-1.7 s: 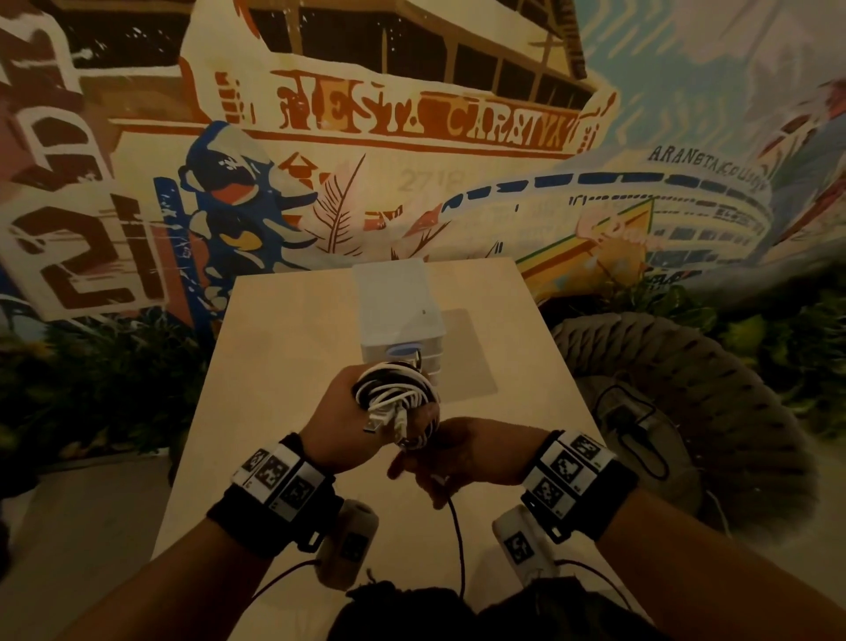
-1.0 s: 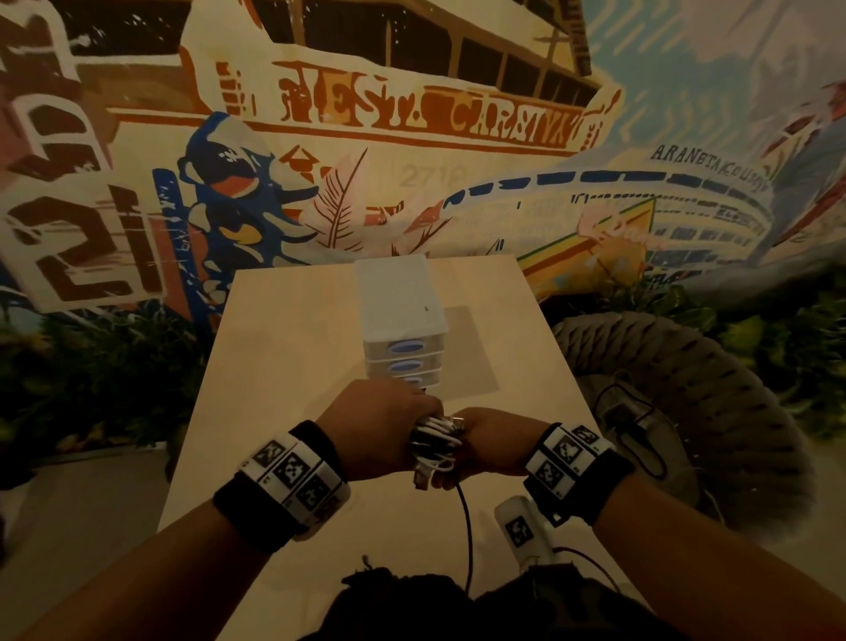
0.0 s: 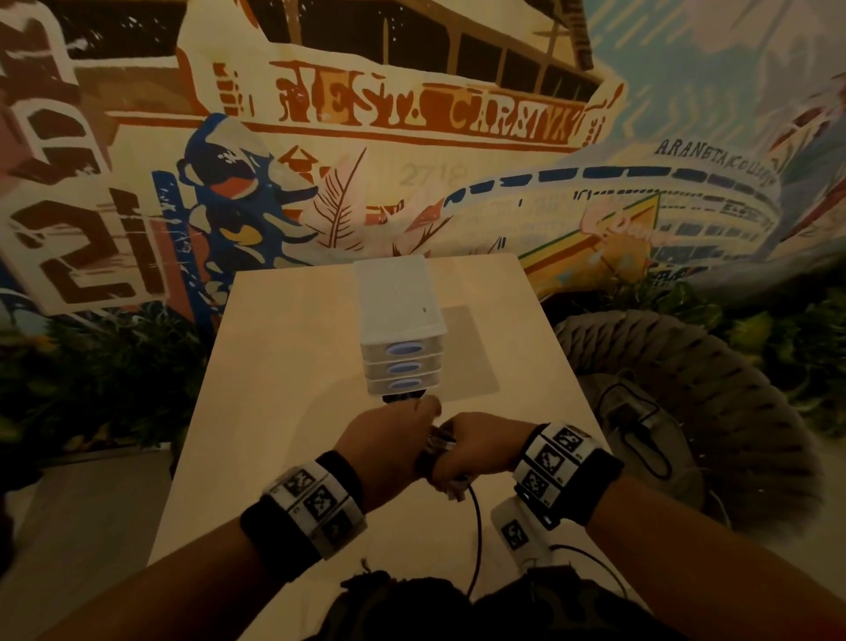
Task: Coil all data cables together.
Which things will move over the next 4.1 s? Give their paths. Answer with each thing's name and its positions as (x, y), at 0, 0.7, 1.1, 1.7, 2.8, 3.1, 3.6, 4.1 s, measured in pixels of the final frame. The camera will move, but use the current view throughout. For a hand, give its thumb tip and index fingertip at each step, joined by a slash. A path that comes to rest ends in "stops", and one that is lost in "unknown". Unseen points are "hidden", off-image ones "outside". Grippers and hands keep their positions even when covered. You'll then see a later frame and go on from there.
bundle of black and white data cables: (438, 451) (411, 410) (405, 415) (396, 397) (428, 441) (421, 431) (429, 397) (413, 395)
left hand: (441, 455)/(440, 409) (445, 453)/(457, 399) (449, 454)/(465, 381) (445, 428)/(447, 391) (422, 444)/(414, 432) (410, 443)/(404, 444) (414, 427)/(406, 348) (446, 400)/(458, 384)
right hand: (429, 479)/(434, 477) (428, 458)/(386, 419) (422, 463)/(381, 406) (410, 449)/(390, 428) (415, 465)/(406, 454) (411, 472)/(418, 465) (434, 435)/(424, 424) (413, 442)/(392, 411)

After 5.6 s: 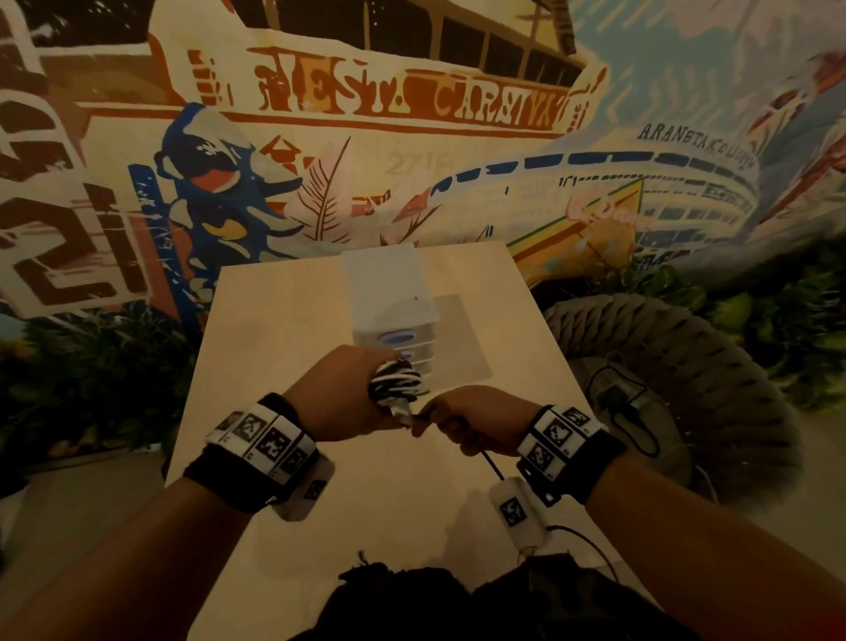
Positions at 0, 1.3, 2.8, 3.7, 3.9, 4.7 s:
bundle of black and white data cables: (395, 385) (424, 415) (428, 378) (385, 366) (396, 381) (402, 419)
left hand: (411, 415)/(407, 391) (412, 425)/(405, 430) (423, 432)/(416, 341) (418, 376)/(416, 369) (410, 387)/(400, 391) (392, 434)/(394, 423)
right hand: (434, 414)/(414, 433) (417, 445)/(420, 448) (425, 416)/(417, 410) (386, 420)/(384, 432) (404, 409)/(397, 434) (402, 369)/(397, 432)

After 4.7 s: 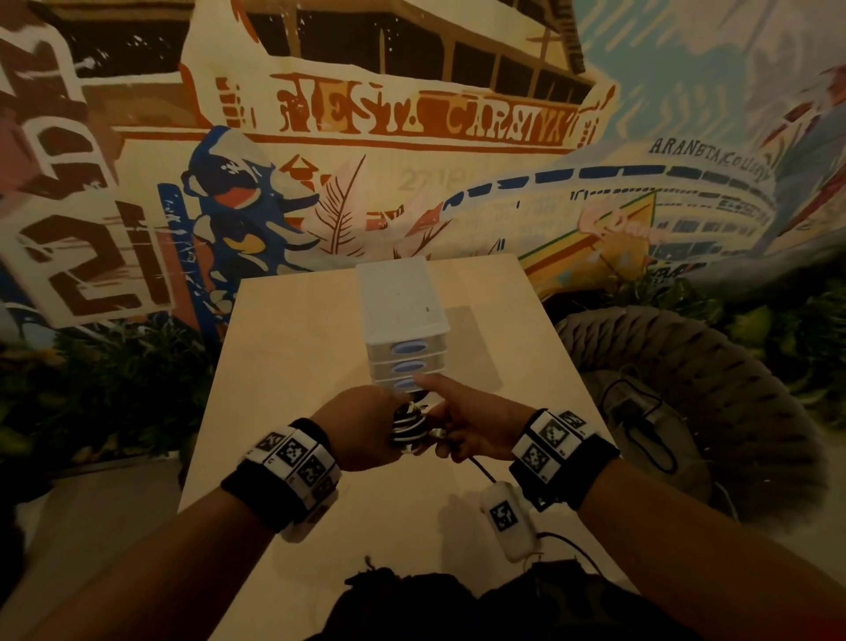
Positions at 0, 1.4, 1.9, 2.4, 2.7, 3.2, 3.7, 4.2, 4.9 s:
bundle of black and white data cables: (412, 426) (421, 427) (415, 408) (423, 419) (425, 422) (445, 406) (416, 386) (383, 354) (421, 406)
left hand: (403, 440)/(405, 430) (411, 446)/(423, 405) (419, 435)/(395, 346) (410, 441)/(418, 424) (417, 449)/(423, 434) (394, 403)/(386, 340) (450, 392)/(452, 373) (408, 347)/(414, 346) (421, 421)/(425, 382)
right hand: (413, 377)/(407, 439) (406, 461)/(417, 450) (418, 431)/(433, 434) (422, 449)/(430, 442) (419, 464)/(423, 451) (454, 427)/(456, 433) (412, 421)/(411, 425) (416, 424)/(418, 431) (417, 351)/(400, 410)

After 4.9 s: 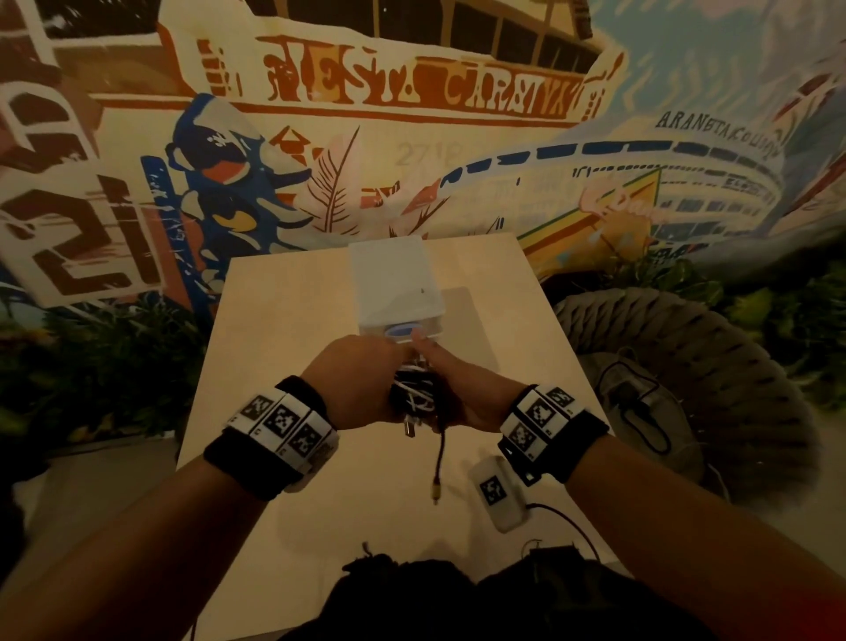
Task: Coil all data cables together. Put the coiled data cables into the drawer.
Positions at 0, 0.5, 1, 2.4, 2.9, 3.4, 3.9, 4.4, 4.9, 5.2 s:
bundle of black and white data cables: (414, 391) (421, 404) (412, 407) (383, 399) (389, 397) (375, 401) (375, 433) (358, 369) (367, 389) (385, 398)
left hand: (414, 407)/(418, 367) (419, 428)/(406, 410) (426, 443)/(414, 380) (408, 401)/(406, 401) (417, 394)/(430, 378) (402, 401)/(414, 394) (405, 416)/(418, 406) (377, 376)/(383, 370) (386, 387)/(401, 374) (401, 396)/(412, 379)
right hand: (409, 335)/(393, 395) (405, 444)/(399, 419) (417, 439)/(416, 427) (431, 388)/(419, 399) (405, 401)/(427, 384) (413, 431)/(413, 330) (352, 358)/(341, 369) (351, 407)/(394, 302) (363, 437)/(390, 355) (376, 442)/(404, 375)

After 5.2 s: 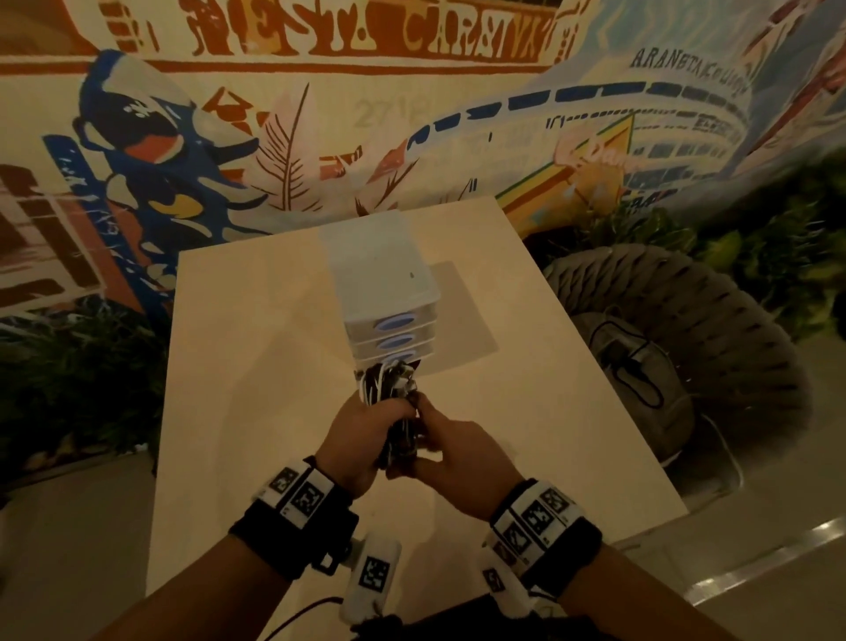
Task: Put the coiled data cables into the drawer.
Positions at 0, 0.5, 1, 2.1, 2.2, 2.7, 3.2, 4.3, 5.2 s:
bundle of black and white data cables: (391, 410) (370, 296) (363, 285) (367, 283) (367, 283) (396, 318) (416, 378) (404, 382) (406, 388)
clear plastic drawer with blue handle: (397, 355) (397, 355) (398, 353) (410, 394) stops
left hand: (409, 405)/(418, 383) (375, 310)/(375, 290) (360, 302)/(362, 269) (361, 300)/(358, 268) (359, 300)/(357, 268) (390, 328)/(392, 297) (407, 389)/(407, 375) (408, 411)/(404, 373) (400, 386)/(410, 374)
right hand: (388, 463)/(408, 379) (436, 391)/(428, 395) (409, 362)/(398, 359) (434, 422)/(419, 418) (434, 424)/(421, 419) (464, 432)/(456, 433) (442, 411)/(449, 388) (420, 409)/(409, 372) (411, 410)/(406, 365)

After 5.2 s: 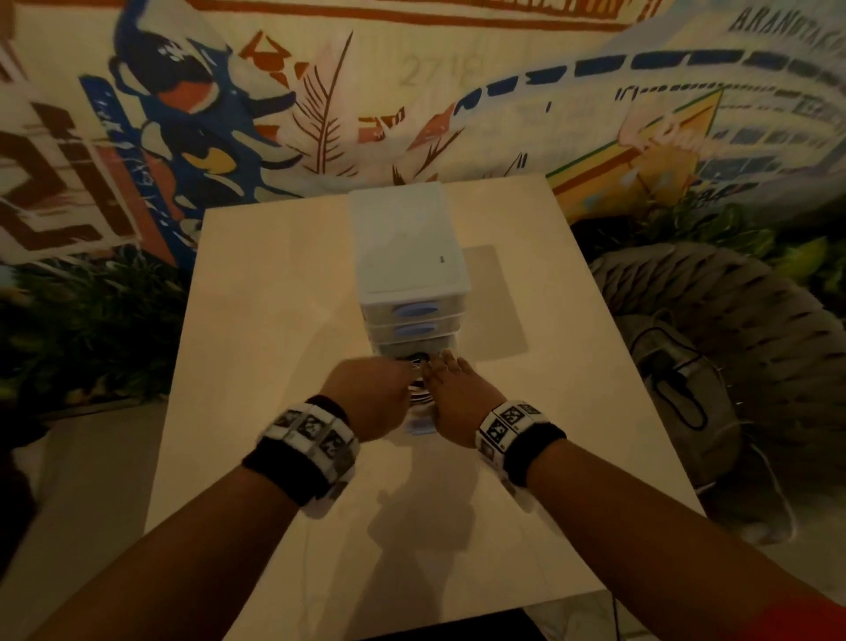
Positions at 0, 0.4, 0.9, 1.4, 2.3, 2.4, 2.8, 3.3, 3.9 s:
bundle of black and white data cables: (420, 383) (422, 381) (412, 380) (405, 378) (420, 380) (420, 380) (420, 380) (417, 359) (419, 346)
clear plastic drawer with blue handle: (420, 394) (420, 394) (420, 394) (420, 394) (420, 394) (420, 394) (423, 390) (422, 373) (422, 359)
left hand: (413, 383)/(426, 370) (338, 243)/(321, 222) (381, 285)/(362, 252) (381, 285)/(363, 251) (379, 287)/(353, 258) (379, 286)/(373, 260) (378, 288)/(379, 265) (378, 286)/(378, 263) (383, 283)/(381, 260)
right hand: (423, 407)/(424, 356) (500, 425)/(492, 429) (418, 393)/(414, 365) (403, 372)/(405, 340) (453, 436)/(452, 459) (447, 448)/(439, 456) (436, 426)/(421, 421) (433, 401)/(422, 396) (428, 376)/(422, 370)

